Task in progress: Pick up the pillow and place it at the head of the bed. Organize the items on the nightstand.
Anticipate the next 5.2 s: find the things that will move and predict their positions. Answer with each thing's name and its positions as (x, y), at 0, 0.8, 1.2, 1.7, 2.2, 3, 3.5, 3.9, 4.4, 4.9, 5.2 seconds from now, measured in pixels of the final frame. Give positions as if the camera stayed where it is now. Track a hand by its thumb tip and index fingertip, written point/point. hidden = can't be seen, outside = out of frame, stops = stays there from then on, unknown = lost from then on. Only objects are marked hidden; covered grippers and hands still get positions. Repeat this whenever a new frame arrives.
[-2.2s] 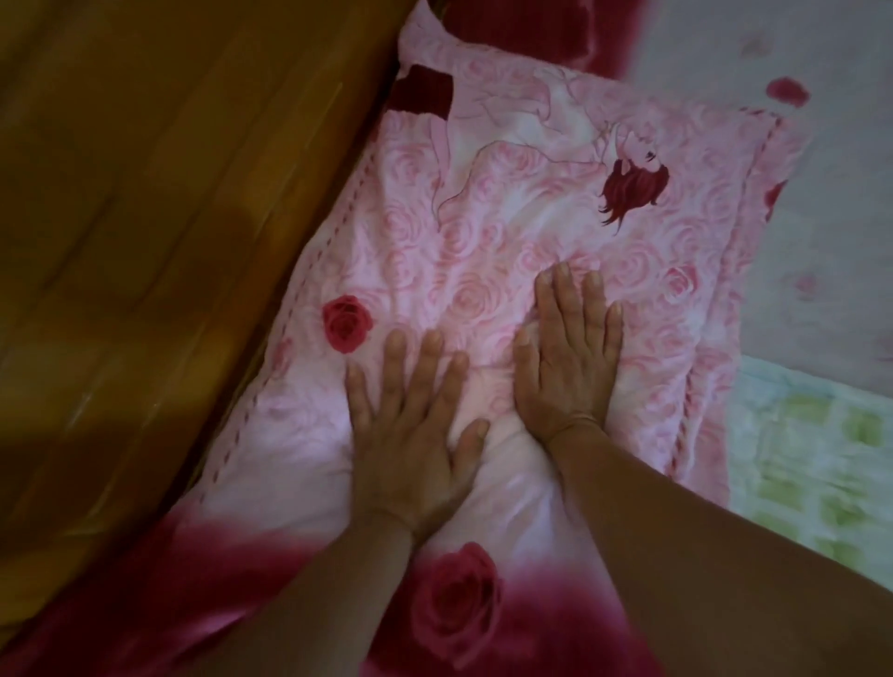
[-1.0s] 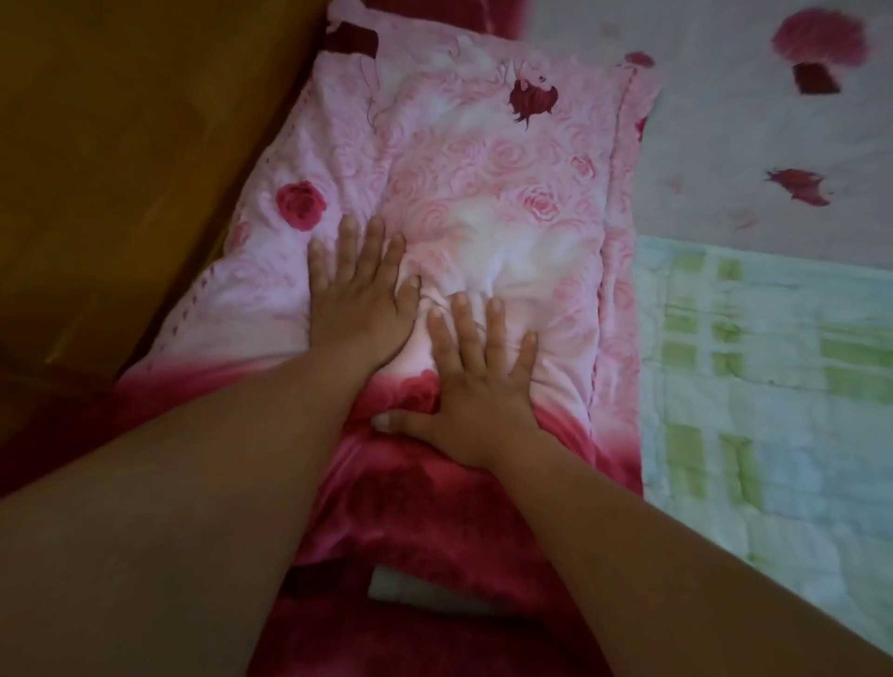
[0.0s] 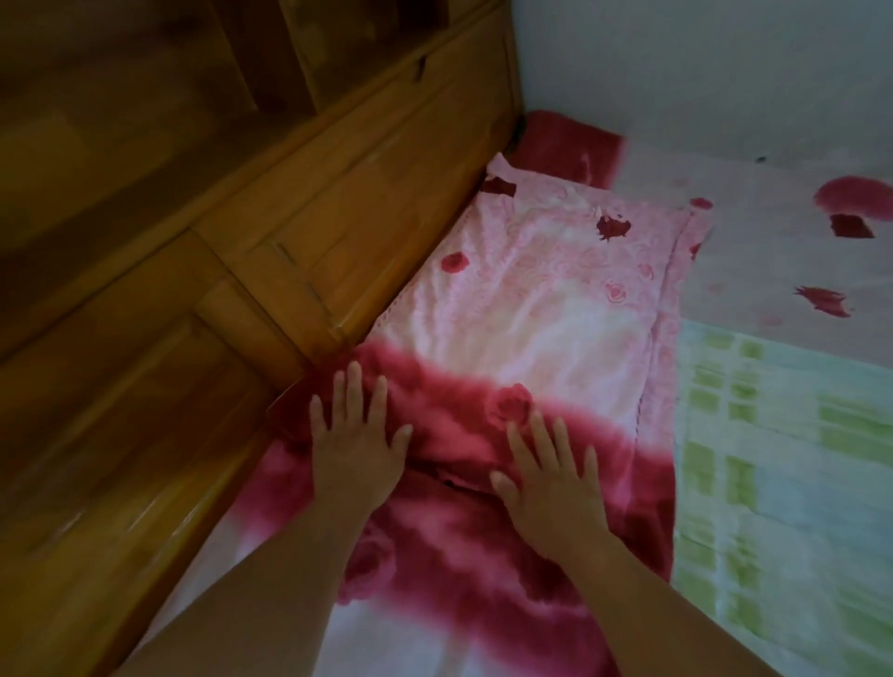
left hand: (403, 432)/(374, 393) (351, 488)/(364, 501) outside unknown
right hand: (496, 472)/(515, 420) (539, 505)/(542, 520) outside unknown

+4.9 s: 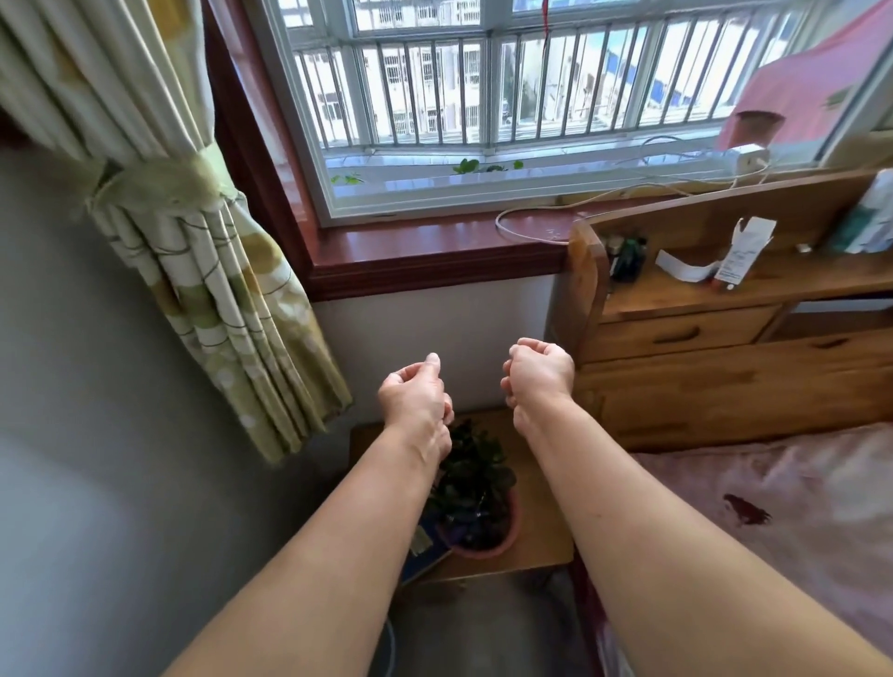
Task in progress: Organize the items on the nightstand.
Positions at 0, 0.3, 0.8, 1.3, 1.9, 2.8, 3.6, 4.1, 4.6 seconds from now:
green plant in a terracotta-colored pot: (473, 498) (473, 498) (473, 498) (473, 498) (477, 505) (478, 500) (496, 467) (502, 429) (505, 411)
left hand: (435, 357)/(429, 370) (412, 383)/(405, 392) (389, 478)/(390, 482) (422, 521)/(431, 517) (441, 535)/(443, 534) (451, 519)/(458, 510) (466, 479)/(483, 472) (466, 434)/(485, 443) (465, 414)/(478, 426)
right hand: (520, 352)/(516, 342) (520, 378)/(516, 367) (539, 446)/(532, 437) (525, 484)/(523, 497) (500, 482)/(504, 493) (507, 485)/(498, 498) (533, 465)/(514, 483) (535, 440)/(525, 445) (534, 426)/(526, 442)

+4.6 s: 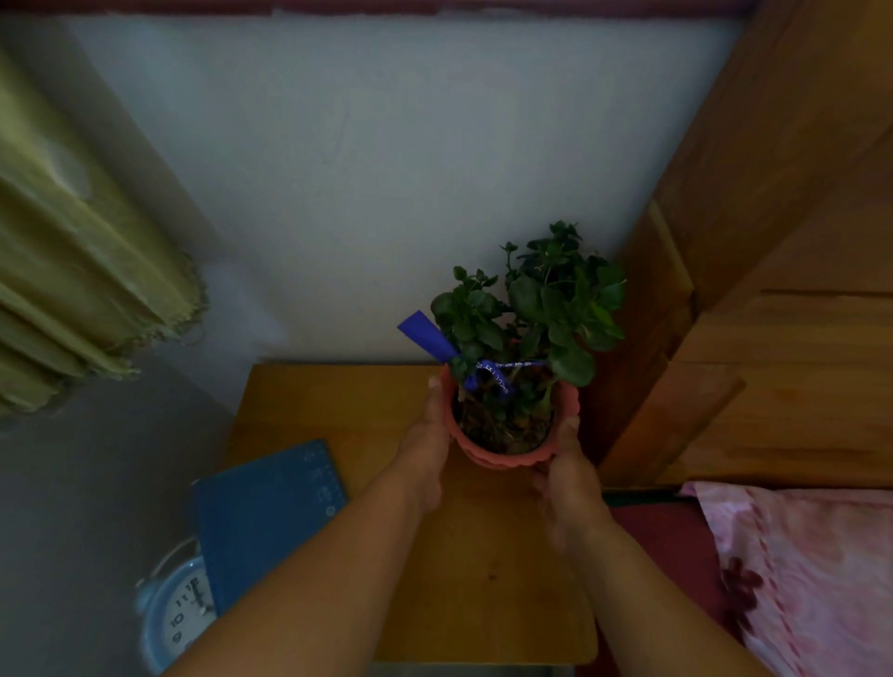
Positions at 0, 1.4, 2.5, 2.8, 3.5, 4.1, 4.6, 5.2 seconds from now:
green plant in a terracotta-colored pot: (513, 371) (462, 355) (394, 347) stops
blue book with a yellow square: (272, 523) (272, 523) (272, 523) (272, 523) (272, 523) (272, 523) (268, 553) (312, 559)
left hand: (436, 370)/(462, 392) (389, 343)/(434, 369) (317, 352)/(368, 367) (318, 356)/(366, 374) (315, 355)/(364, 380) (202, 473)/(213, 462) (235, 528)/(242, 522) (283, 546)/(263, 505)
right hand: (564, 409)/(540, 429) (506, 393)/(491, 400) (460, 375)/(450, 385) (451, 381)/(436, 390) (450, 380)/(435, 386) (438, 492)/(457, 475) (316, 555)/(335, 516) (377, 515)/(374, 506)

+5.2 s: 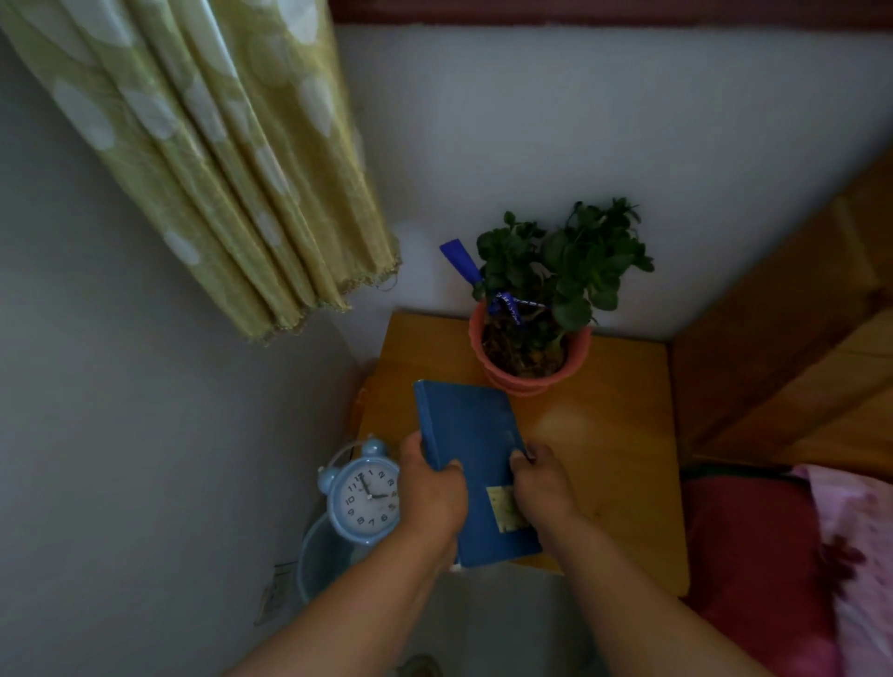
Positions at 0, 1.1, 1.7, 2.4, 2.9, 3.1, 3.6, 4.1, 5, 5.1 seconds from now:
blue book with a yellow square: (477, 472) (649, 494) (631, 467) (634, 419) (632, 392) (630, 390) (631, 398) stops
light blue twin-bell alarm clock: (367, 498) (367, 498) (367, 498) (367, 498) (367, 498) (367, 498) (367, 498) (377, 496) (405, 430) (410, 406)
left hand: (453, 458)/(436, 425) (612, 570)/(586, 463) (573, 520)/(599, 470) (575, 468)/(606, 423) (581, 443)/(606, 401) (580, 439)/(606, 398) (541, 436)/(549, 424) (318, 469)/(307, 465) (379, 427)/(364, 410) (386, 414)/(367, 383)
right hand: (517, 449)/(509, 443) (617, 557)/(663, 466) (641, 527)/(625, 460) (654, 482)/(625, 415) (649, 456)/(625, 392) (651, 454)/(624, 389) (629, 449)/(626, 417) (402, 486)/(429, 437) (428, 419)/(425, 425) (433, 402)/(429, 400)

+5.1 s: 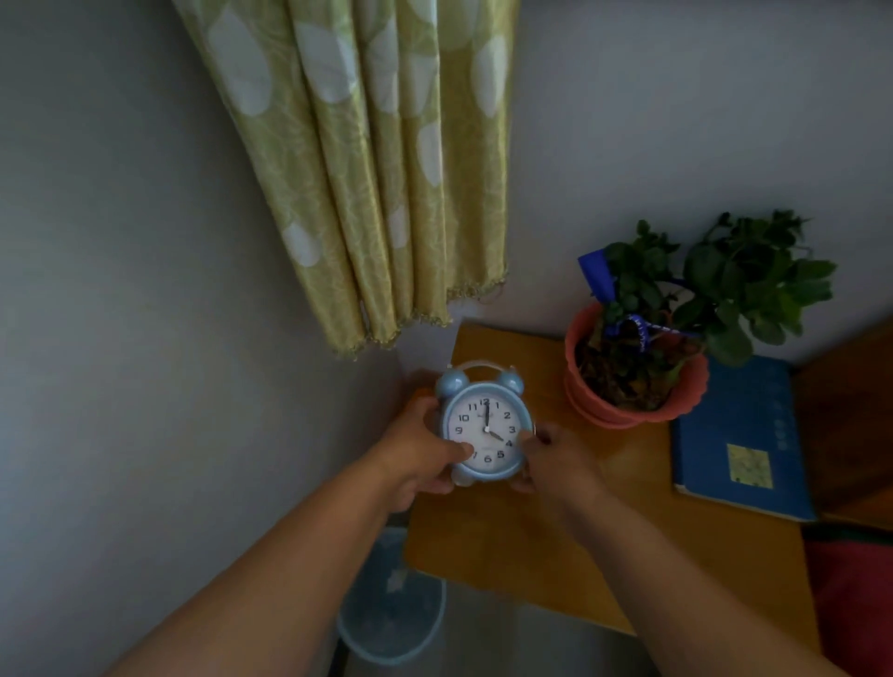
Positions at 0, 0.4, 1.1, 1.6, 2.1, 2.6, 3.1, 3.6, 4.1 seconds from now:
light blue twin-bell alarm clock: (486, 430) (496, 377) (488, 384) (489, 384) (488, 371) (497, 359) (488, 352) stops
left hand: (475, 443)/(451, 405) (481, 397)/(468, 357) (477, 409)/(464, 370) (477, 419)/(459, 368) (476, 398)/(467, 367) (484, 382)/(472, 356) (479, 378)/(467, 360) stops
right hand: (523, 430)/(518, 428) (518, 406)/(507, 376) (517, 423)/(526, 371) (532, 445)/(532, 385) (526, 436)/(523, 369) (522, 431)/(530, 360) (516, 422)/(531, 349) stops

